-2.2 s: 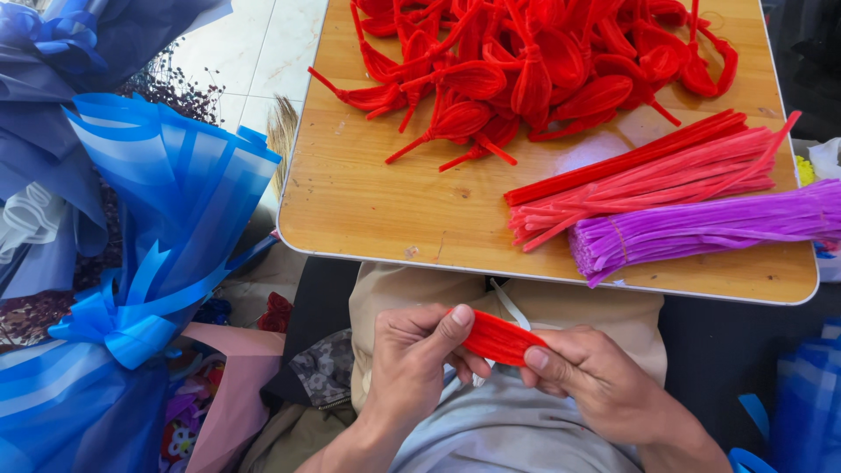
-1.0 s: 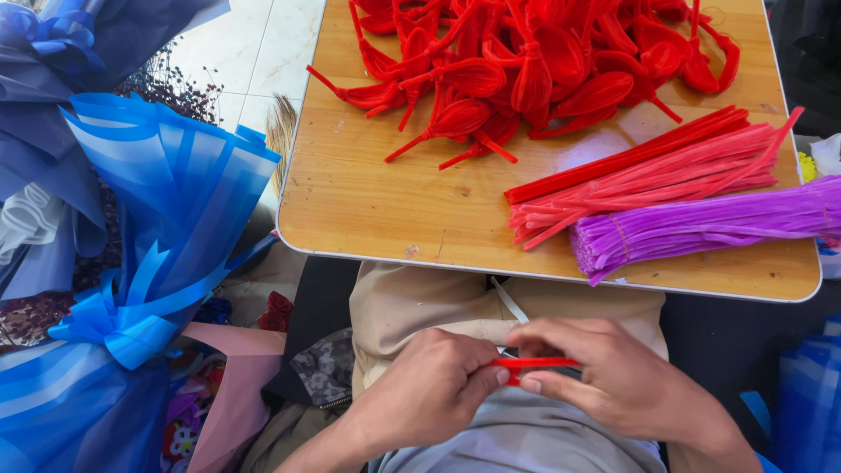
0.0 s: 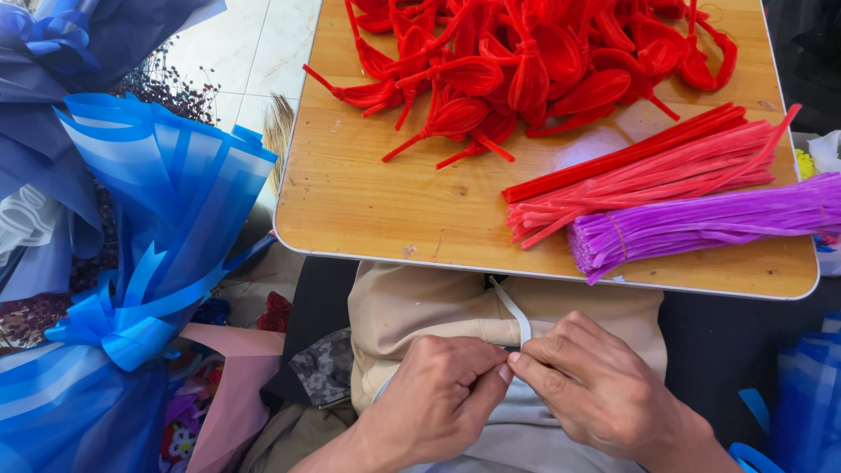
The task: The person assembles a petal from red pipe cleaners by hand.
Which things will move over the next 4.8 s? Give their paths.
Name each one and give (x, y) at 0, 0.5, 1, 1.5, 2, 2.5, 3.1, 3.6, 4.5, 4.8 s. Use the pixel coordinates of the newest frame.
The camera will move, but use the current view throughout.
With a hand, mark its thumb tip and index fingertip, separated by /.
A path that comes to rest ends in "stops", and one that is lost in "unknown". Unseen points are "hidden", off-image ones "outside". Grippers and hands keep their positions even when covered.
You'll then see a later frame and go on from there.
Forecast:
red pipe cleaner petal: (487, 357) (486, 350) (507, 347) (516, 419) (515, 425) (502, 373) (523, 397) (454, 312) (482, 384) (493, 351)
left hand: (508, 363)/(488, 392) (487, 347)/(480, 370) (501, 354)/(489, 366) (530, 434)/(497, 438) (533, 436)/(500, 457) (505, 379)/(505, 389) (523, 405)/(517, 406) (452, 321)/(457, 314) (492, 389)/(502, 395) (488, 356)/(498, 333)
right hand: (534, 372)/(514, 360) (566, 360)/(555, 321) (563, 397)/(558, 399) (546, 353)/(541, 356) (537, 383)/(518, 366) (515, 377)/(509, 373) (532, 362)/(535, 356) (504, 421)/(514, 413) (514, 378)/(508, 375) (512, 394)/(514, 381)

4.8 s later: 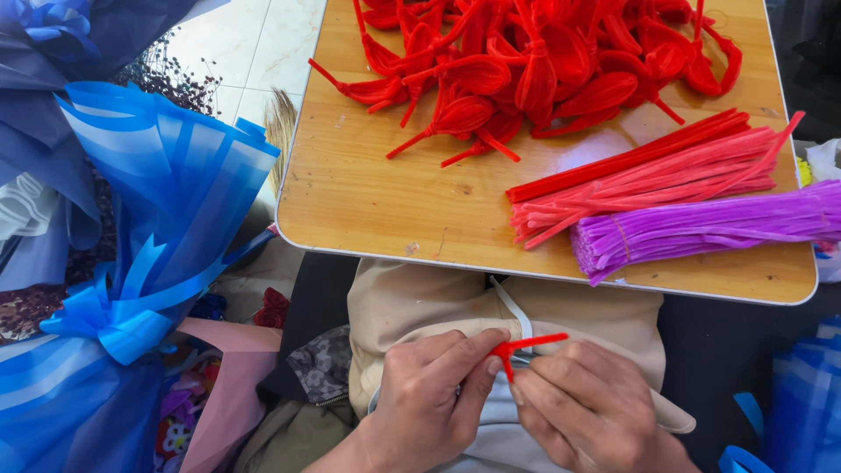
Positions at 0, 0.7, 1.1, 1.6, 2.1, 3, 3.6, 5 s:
red pipe cleaner petal: (499, 351) (514, 380) (496, 347) (501, 370) (484, 368) (491, 330) (485, 338) (520, 330)
left hand: (494, 356)/(505, 332) (514, 382)/(518, 370) (494, 354)/(505, 341) (511, 370)/(518, 372) (507, 369)/(512, 381) (506, 339)/(502, 312) (511, 339)/(503, 350) (495, 358)/(531, 317)
right hand: (518, 394)/(520, 380) (534, 370)/(538, 392) (532, 360)/(537, 346) (524, 354)/(531, 371) (515, 373)/(514, 354) (502, 352)/(502, 396) (493, 357)/(501, 390) (518, 347)/(508, 351)

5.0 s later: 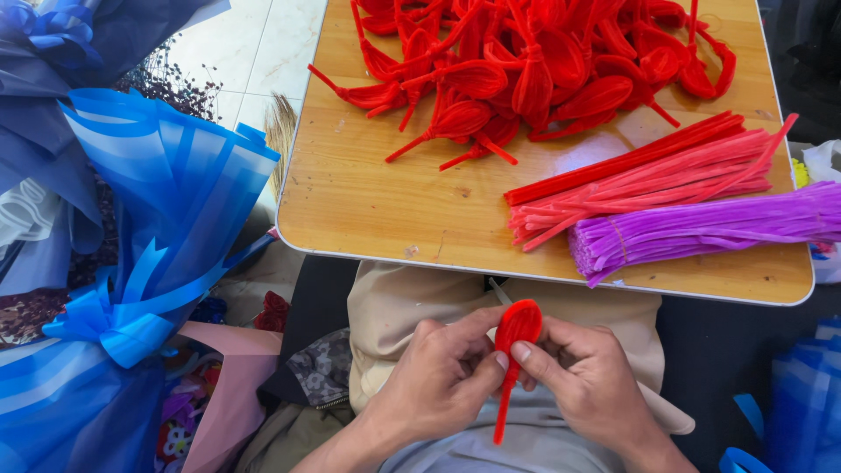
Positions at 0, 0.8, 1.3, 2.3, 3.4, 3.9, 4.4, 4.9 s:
red pipe cleaner petal: (518, 331) (510, 328) (508, 327) (522, 344) (523, 409) (525, 404) (516, 358) (525, 331)
left hand: (493, 359)/(529, 318) (497, 349)/(513, 331) (504, 345)/(508, 343) (490, 368)/(453, 388) (541, 386)/(537, 425) (539, 380)/(522, 428) (516, 374)/(506, 410) (518, 365)/(508, 408)
right hand: (516, 348)/(507, 352) (521, 338)/(510, 330) (515, 345)/(517, 313) (574, 320)/(560, 316) (540, 413)/(518, 372) (545, 400)/(527, 369) (518, 330)/(528, 348) (510, 330)/(514, 342)

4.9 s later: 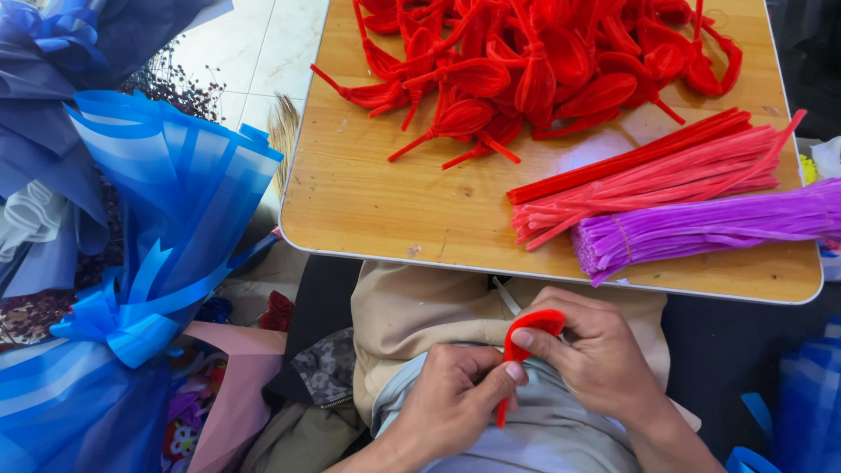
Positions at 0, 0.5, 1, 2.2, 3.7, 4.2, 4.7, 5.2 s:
red pipe cleaner petal: (528, 331) (522, 349) (542, 347) (576, 327) hidden hidden hidden hidden
red pipe cleaner: hidden hidden hidden hidden hidden hidden (681, 115) (516, 302)
red pipe cleaner: hidden hidden hidden hidden hidden hidden (678, 124) (512, 301)
thin bunch of red pipe cleaners: hidden hidden hidden hidden (634, 147) (592, 189) (554, 180) (579, 205)
bundle of red pipe cleaners: (628, 155) (628, 155) (628, 155) (628, 155) (639, 133) (626, 144) stops
left hand: (521, 366)/(511, 409) (497, 379)/(495, 412) (505, 357)/(503, 332) (484, 327)/(466, 370) (557, 315)/(543, 352) (570, 227)/(546, 177) (510, 187)/(513, 183) (529, 321)/(537, 293)
right hand: (513, 331)/(517, 343) (642, 237)/(621, 257) (654, 343)/(539, 308) (586, 322)/(565, 308) (631, 156)/(639, 146) (629, 181)/(608, 184) (747, 170)/(760, 145) (539, 353)/(538, 352)

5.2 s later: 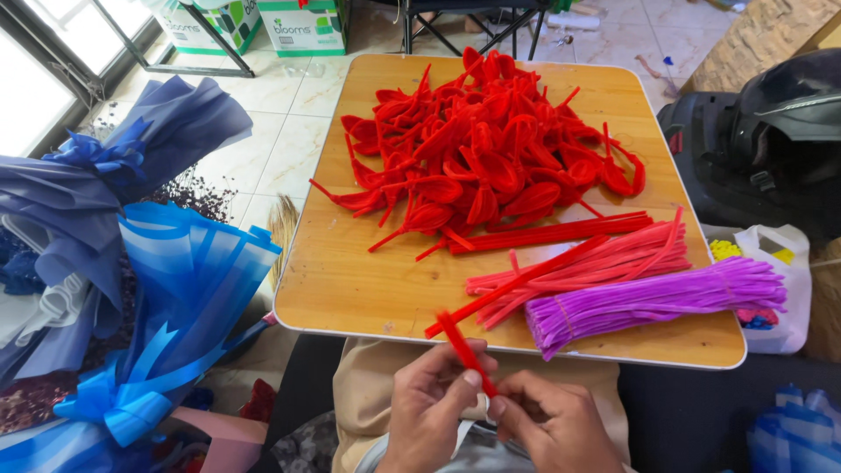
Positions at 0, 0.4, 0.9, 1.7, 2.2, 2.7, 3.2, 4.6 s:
red pipe cleaner: (469, 357) (485, 380) (500, 397) (488, 414) (488, 416) (469, 381) (457, 375) (487, 397)
red pipe cleaner: (465, 357) (481, 417) (454, 410) (446, 411) (444, 412) (427, 401) (425, 401) (466, 436)
left hand: (477, 372)/(484, 349) (455, 369)/(472, 349) (398, 327)/(410, 329) (483, 379)/(491, 382) (482, 382)/(487, 391) (443, 357)/(454, 356) (437, 358)/(450, 358) (478, 381)/(483, 388)
right hand: (491, 404)/(492, 404) (502, 400)/(503, 409) (592, 442)/(561, 438) (492, 409)/(495, 392) (492, 409)/(490, 396) (511, 407)/(478, 425) (505, 426)/(489, 422) (500, 407)/(494, 411)

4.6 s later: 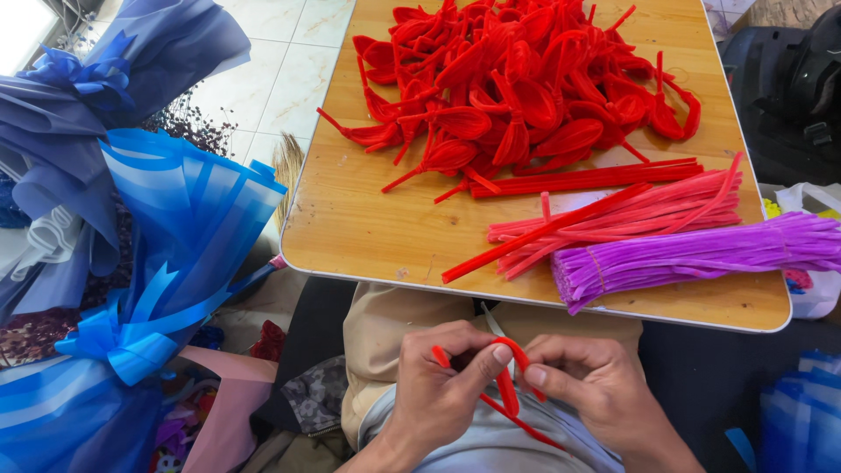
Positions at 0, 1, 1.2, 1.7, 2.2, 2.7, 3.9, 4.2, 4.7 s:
red pipe cleaner: (514, 361) (498, 353) (494, 358) (485, 346) (509, 339) (485, 350) (348, 290) (365, 311) (460, 355)
red pipe cleaner: (491, 402) (469, 386) (469, 379) (473, 383) (465, 392) (434, 357) (426, 322) (468, 362) (499, 394)
left hand: (508, 346)/(512, 353) (488, 333)/(512, 323) (482, 324)/(500, 342) (483, 323)/(498, 335) (488, 340)/(487, 316) (415, 293)/(435, 306) (367, 277)/(387, 288) (367, 280)/(387, 283) (505, 357)/(510, 351)
right hand: (526, 372)/(518, 375) (504, 369)/(504, 400) (499, 374)/(489, 397) (496, 374)/(510, 406) (522, 368)/(505, 388) (501, 383)/(521, 414) (512, 395)/(491, 357) (590, 470)/(566, 458) (509, 386)/(511, 358)

